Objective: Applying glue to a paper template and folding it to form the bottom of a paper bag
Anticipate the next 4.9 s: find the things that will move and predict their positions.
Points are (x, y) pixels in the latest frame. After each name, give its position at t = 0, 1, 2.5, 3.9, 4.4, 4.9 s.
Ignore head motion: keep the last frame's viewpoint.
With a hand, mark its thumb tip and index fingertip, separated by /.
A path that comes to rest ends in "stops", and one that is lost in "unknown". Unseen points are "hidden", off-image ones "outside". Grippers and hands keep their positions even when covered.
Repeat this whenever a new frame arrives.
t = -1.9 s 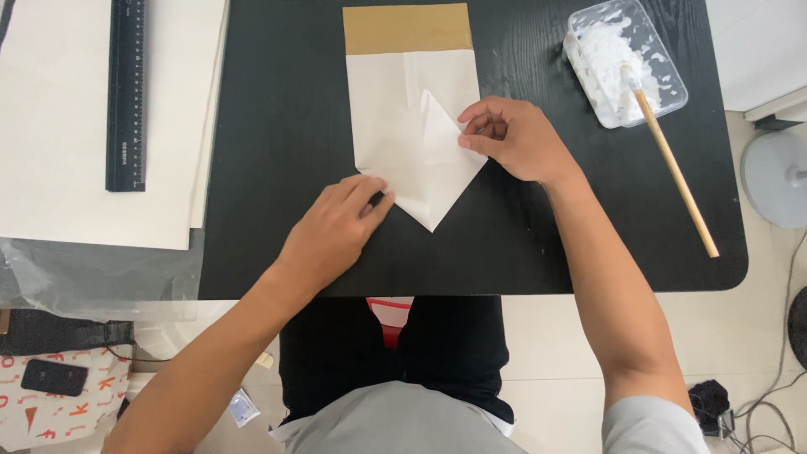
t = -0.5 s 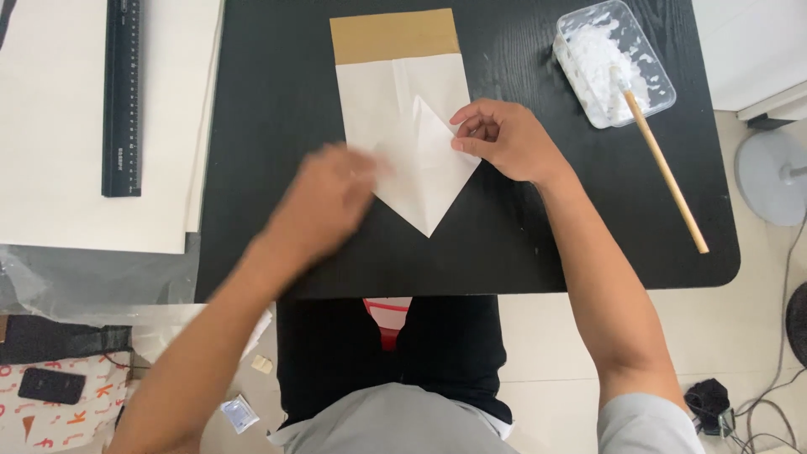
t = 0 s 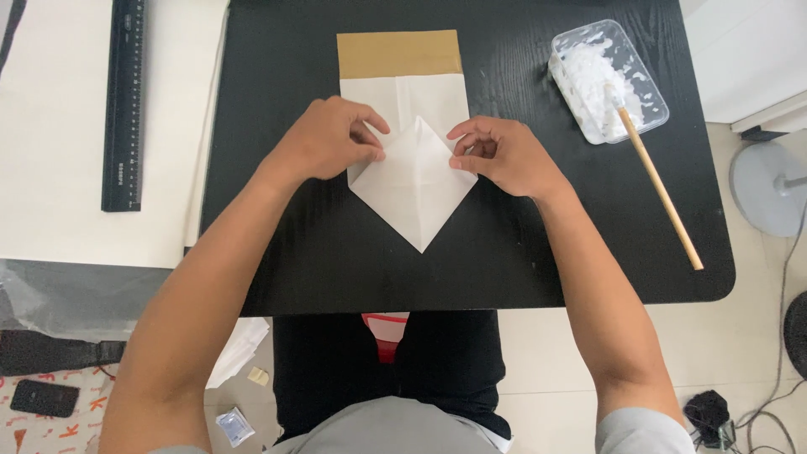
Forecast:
left hand: (377, 156)/(389, 133) (391, 152)/(409, 137) (393, 146)/(403, 151) (395, 112)/(407, 107) (366, 156)/(376, 139) (364, 158)/(370, 140)
right hand: (455, 164)/(450, 139) (453, 166)/(447, 139) (448, 160)/(440, 146) (449, 156)/(441, 139) (450, 156)/(442, 136) (451, 122)/(448, 115)

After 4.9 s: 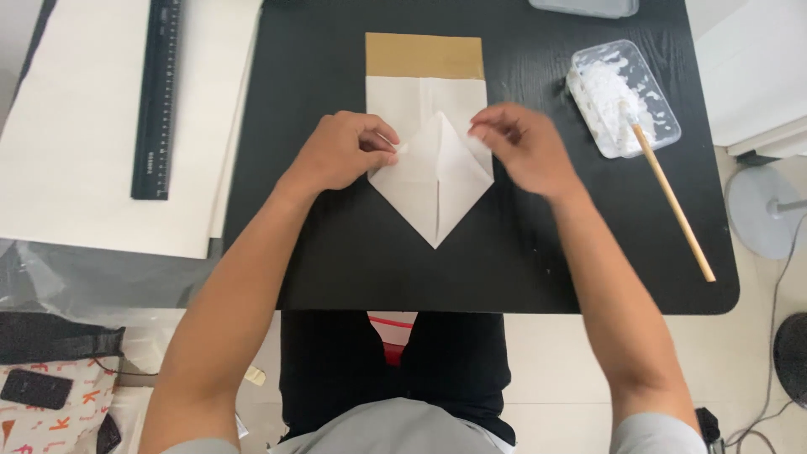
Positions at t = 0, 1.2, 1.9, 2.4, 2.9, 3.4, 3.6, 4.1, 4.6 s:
left hand: (390, 160)/(397, 143) (388, 158)/(397, 158) (387, 164)/(396, 154) (380, 158)/(390, 152) (383, 154)/(389, 158) (387, 158)/(392, 160) (387, 157)/(390, 160) (387, 156)/(389, 161) (389, 152)/(395, 151)
right hand: (477, 129)/(474, 123) (404, 217)/(419, 183) (476, 149)/(461, 121) (474, 160)/(472, 151) (449, 111)/(449, 100) (394, 152)/(402, 161) (401, 139)/(412, 147) (425, 117)/(438, 123) (465, 148)/(460, 129)

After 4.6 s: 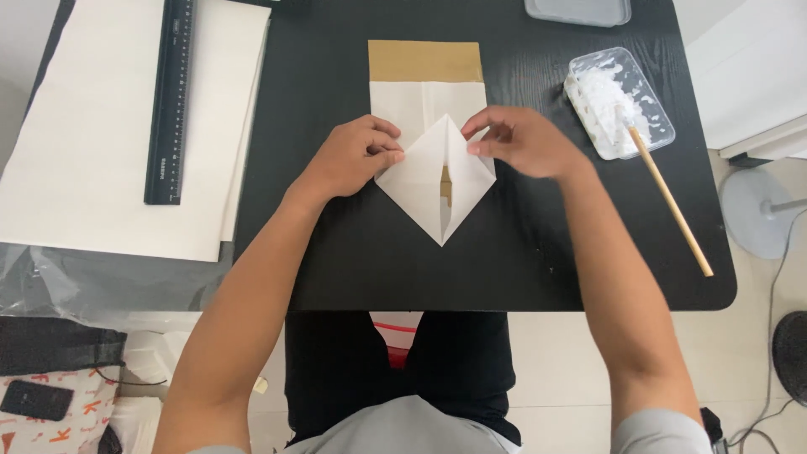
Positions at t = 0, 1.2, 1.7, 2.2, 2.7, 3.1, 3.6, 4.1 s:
left hand: (396, 155)/(401, 155) (417, 151)/(418, 138) (422, 148)/(419, 140) (416, 142)/(425, 137) (416, 135)/(415, 121) (396, 141)/(407, 134) (389, 156)/(396, 157) (394, 155)/(400, 159)
right hand: (470, 151)/(464, 132) (466, 154)/(458, 143) (451, 155)/(452, 139) (461, 144)/(453, 134) (468, 143)/(462, 123) (475, 146)/(469, 129) (479, 158)/(479, 153) (467, 229)/(447, 225)

